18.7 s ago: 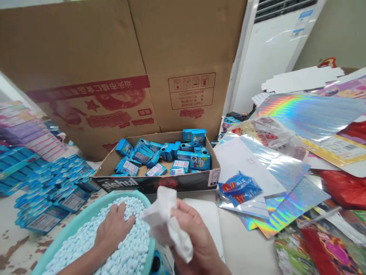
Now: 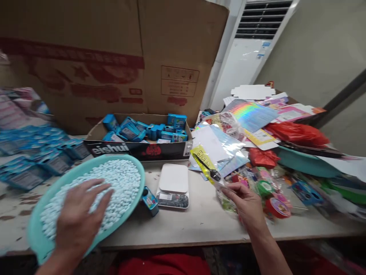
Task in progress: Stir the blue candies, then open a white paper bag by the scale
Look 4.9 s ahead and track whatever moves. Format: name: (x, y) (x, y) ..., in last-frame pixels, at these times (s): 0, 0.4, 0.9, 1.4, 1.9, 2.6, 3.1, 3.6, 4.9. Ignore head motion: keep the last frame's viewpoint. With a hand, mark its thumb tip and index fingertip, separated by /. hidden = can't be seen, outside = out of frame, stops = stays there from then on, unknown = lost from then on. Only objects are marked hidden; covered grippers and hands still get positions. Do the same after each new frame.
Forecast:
yellow and clear packet with black spoon: (207, 167) (164, 179) (162, 178) (168, 181) (172, 183) (172, 185) (192, 195) (193, 215) (193, 213)
right hand: (222, 187)/(225, 187) (182, 206)/(187, 192) (187, 206)/(188, 192) (190, 208)/(191, 203) (191, 210)/(192, 209) (203, 210)/(203, 198) (221, 206)/(218, 207) (218, 207)/(217, 214) (210, 194)/(207, 198)

